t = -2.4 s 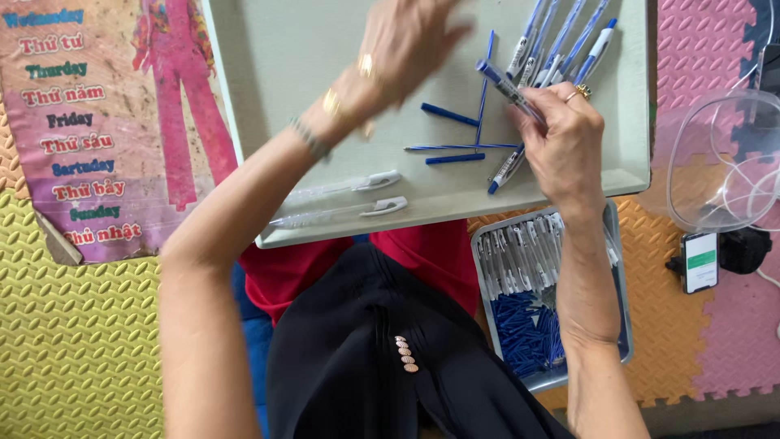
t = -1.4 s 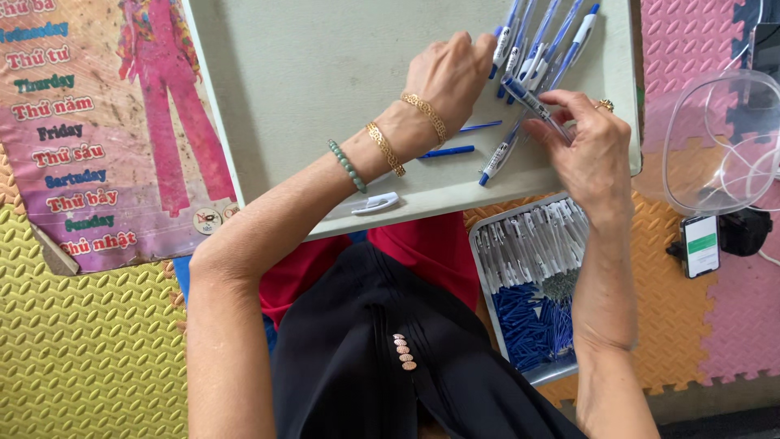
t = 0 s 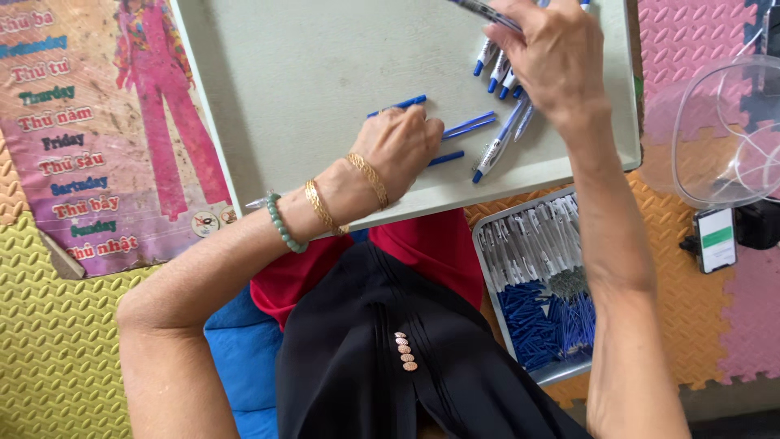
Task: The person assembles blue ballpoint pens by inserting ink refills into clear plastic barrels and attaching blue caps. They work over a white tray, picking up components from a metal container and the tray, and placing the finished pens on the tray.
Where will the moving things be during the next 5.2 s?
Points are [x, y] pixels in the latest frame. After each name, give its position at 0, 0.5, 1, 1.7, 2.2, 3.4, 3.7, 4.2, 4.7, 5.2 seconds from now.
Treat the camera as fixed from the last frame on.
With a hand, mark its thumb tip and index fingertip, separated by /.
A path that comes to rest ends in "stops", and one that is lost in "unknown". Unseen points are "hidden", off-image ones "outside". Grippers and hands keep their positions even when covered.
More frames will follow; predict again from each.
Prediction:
clear pen with blue top: [494, 15] [522, 29] [522, 41] [521, 33] [523, 36] [612, 11] [555, 118] [596, 93] [739, 125] [674, 99]
bunch of blue and white pens: [506, 67] [506, 67] [506, 67] [506, 67] [506, 67] [506, 67] [506, 67] [506, 67] [552, 46] [528, 37]
pair of blue pen plungers: [420, 132] [420, 132] [420, 132] [420, 132] [420, 132] [441, 132] [446, 132] [528, 136] [611, 140] [577, 135]
left hand: [411, 142]/[420, 144] [412, 126]/[410, 142] unknown
right hand: [490, 31]/[500, 2] [515, 47]/[533, 28] [515, 53]/[531, 39] [516, 44]/[530, 29] [520, 44]/[531, 30] [588, 31]/[602, 38] [533, 128]/[539, 125] [525, 128]/[523, 130] [649, 123]/[645, 139] [605, 117]/[602, 127]

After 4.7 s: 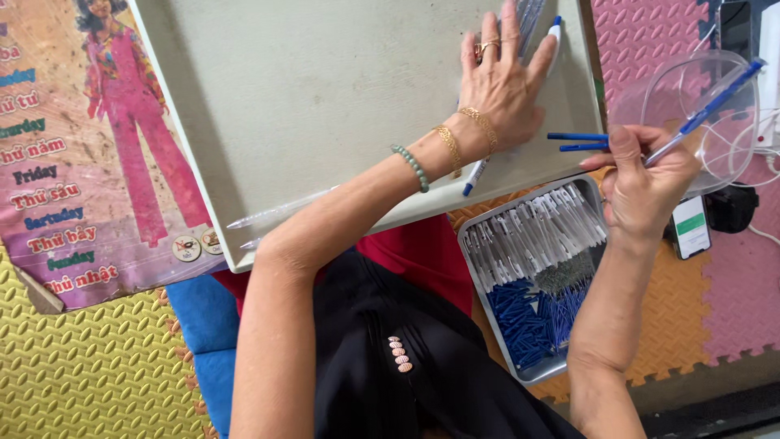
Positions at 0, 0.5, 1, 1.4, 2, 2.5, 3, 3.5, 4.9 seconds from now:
clear pen with blue top: [697, 119] [636, 98] [578, 94] [558, 110] [487, 197] [607, 118] [591, 110] [566, 107] [425, 135]
white tray: [366, 73] [366, 73] [366, 73] [366, 73] [366, 73] [366, 73] [354, 75] [334, 76] [253, 140]
bunch of blue and white pens: [518, 55] [496, 47] [504, 42] [446, 33] [42, 143] [50, 152] outside stops
clear pen with white clip: hidden hidden hidden hidden hidden hidden [50, 177] [50, 177] [22, 170]
pair of blue pen plungers: [579, 141] [548, 137] [530, 142] [524, 145] [491, 156] stops
left hand: [534, 109]/[549, 35] [497, 67]/[522, 32] [511, 49]/[514, 41] [426, 43]/outside [103, 137]/[69, 91] [160, 139]/[103, 101] [204, 161]/[185, 133] [189, 155]/[172, 129] [32, 155]/[23, 156]
right hand: [615, 122]/[613, 136] [575, 118]/[573, 127] [548, 127]/[552, 123] [538, 133]/[544, 122] [476, 196]/[489, 189] [584, 128]/[585, 116] [576, 120]/[575, 109] [552, 122]/[559, 111] [387, 149]/[361, 159]

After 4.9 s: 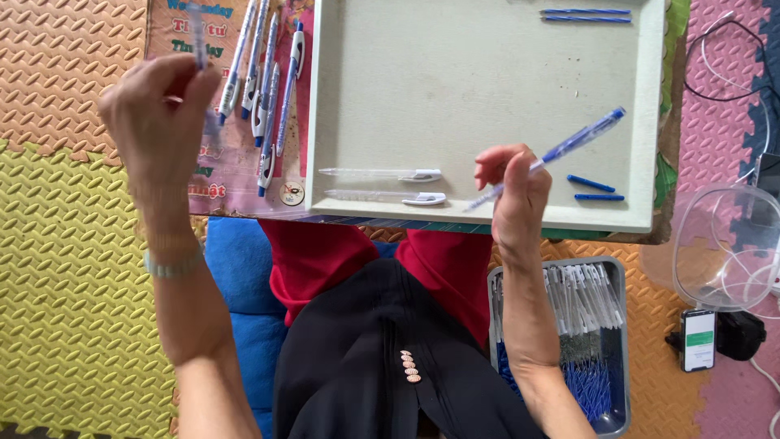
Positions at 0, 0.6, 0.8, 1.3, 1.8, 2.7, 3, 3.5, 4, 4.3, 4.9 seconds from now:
clear pen with blue top: [548, 157] [577, 151] [538, 159] [568, 229] [556, 238] [517, 274] [557, 243] [542, 253] [528, 257] [598, 154] [666, 119]
clear pen with white clip: [204, 79] [462, 216] [448, 218] [441, 212] [441, 214] [444, 206] [443, 210] [444, 206] [446, 202] [446, 218] [427, 233]
blue pen plunger: hidden hidden hidden hidden hidden hidden hidden hidden hidden [494, 176] [561, 169]
left hand: [216, 70]/[208, 69] [430, 217]/[438, 199] [442, 222]/[462, 194] [439, 215]/[457, 186] [443, 220]/[459, 192] [447, 217]/[454, 184] [446, 212]/[465, 185] [447, 214]/[458, 182] [447, 210]/[455, 176] [450, 223]/[469, 187] [448, 236]/[473, 201]
right hand: [516, 158]/[476, 163] [524, 158]/[518, 140] [499, 169]/[495, 148] [503, 207]/[510, 209] [466, 206]/[482, 210] [458, 214]/[470, 219] [481, 209]/[491, 210] [463, 207]/[479, 209] [467, 206]/[475, 210] [512, 174]/[498, 156] [604, 140]/[587, 158]

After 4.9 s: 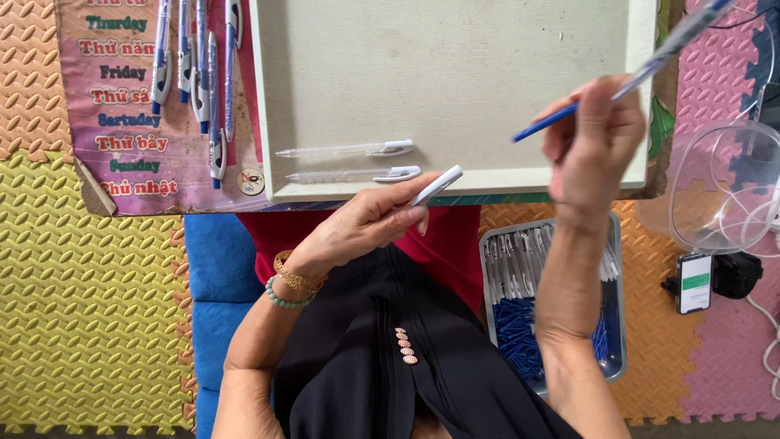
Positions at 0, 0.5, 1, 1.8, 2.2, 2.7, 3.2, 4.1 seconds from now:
clear pen with blue top: [664, 51] [620, 116] [602, 118] [582, 77] outside outside outside outside
clear pen with white clip: [402, 210] [399, 206] [395, 143] [341, 54] [341, 63] [319, 45] [411, 16] outside
blue pen plunger: [545, 123] [570, 156] [587, 155] stops
blue ink refill: hidden hidden hidden [479, 91] outside outside [500, 24] outside
left hand: [424, 212]/[450, 169] [417, 211]/[444, 172] [410, 149]/[431, 137] [379, 53]/[366, 66] [360, 54]/[364, 59] [349, 34]/[360, 38] [449, 18]/[444, 20] outside
right hand: [592, 85]/[574, 107] [599, 132]/[608, 146] [543, 128]/[512, 129] [520, 101]/[510, 101] outside outside [535, 22]/[524, 32] outside

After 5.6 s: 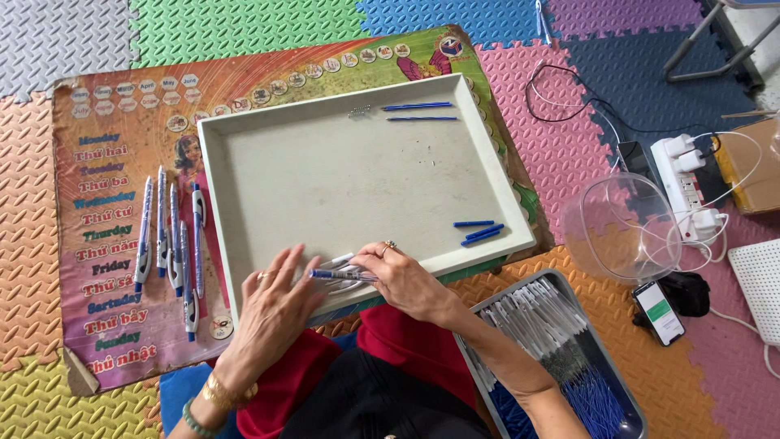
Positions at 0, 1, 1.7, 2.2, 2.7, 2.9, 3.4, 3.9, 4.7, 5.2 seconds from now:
clear pen with blue top: [345, 274] [400, 240] [437, 229] [383, 200] [432, 181] [460, 207] [428, 237] [434, 245] [412, 159] [451, 144]
clear pen with white clip: [314, 271] [258, 301] stops
clear pen with white clip: [144, 234] [148, 229] [110, 230] [270, 244] [331, 258] [327, 250] [336, 252] [336, 254] [329, 270] [320, 278]
left hand: [320, 296]/[320, 263] [168, 266]/[149, 247] [122, 239]/[130, 239] [305, 248]/[299, 227] [332, 261]/[352, 241] [327, 254]/[346, 233] [339, 256]/[354, 224] [343, 259]/[351, 218] [340, 262]/[357, 227] [335, 275]/[354, 238]
right hand: [372, 280]/[350, 261] [386, 256]/[375, 246] [406, 243]/[395, 238] [348, 226]/[337, 217] [404, 196]/[379, 193] [449, 197]/[412, 212] [357, 239]/[367, 235] [357, 238]/[370, 237] [372, 209]/[360, 204] [422, 166]/[419, 179]

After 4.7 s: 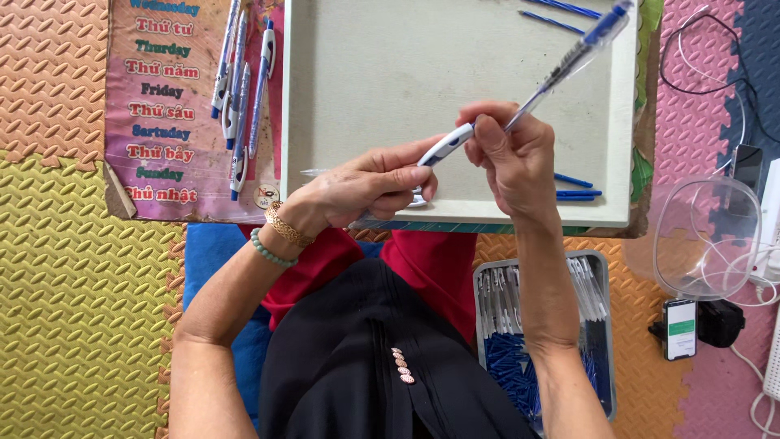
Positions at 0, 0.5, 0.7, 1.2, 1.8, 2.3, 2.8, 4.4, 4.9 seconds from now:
clear pen with blue top: [563, 71] [622, 66] [650, 80] [595, 123] [531, 126] [508, 123] [560, 102] [514, 93] hidden
clear pen with white clip: [412, 174] [397, 181] [386, 181] [381, 176] [403, 151] [395, 125] [377, 94] [383, 45] [350, 146]
blue pen plunger: hidden [525, 116] [554, 126] [568, 164] [589, 165] stops
blue ink refill: hidden hidden hidden hidden hidden hidden [487, 111] [588, 41] [588, 41]
left hand: [424, 171]/[452, 136] [412, 183]/[442, 147] [403, 180]/[433, 147] [402, 174]/[427, 153] [420, 157]/[439, 143] [419, 136]/[433, 134] [411, 94]/[435, 95] [421, 57]/[412, 68] [365, 156]/[373, 148]
right hand: [482, 119]/[467, 109] [567, 84]/[552, 101] [588, 95]/[577, 106] [591, 148]/[598, 160] [484, 136]/[472, 133] [485, 125]/[464, 128] [524, 116]/[515, 122] [481, 99]/[473, 95] unknown

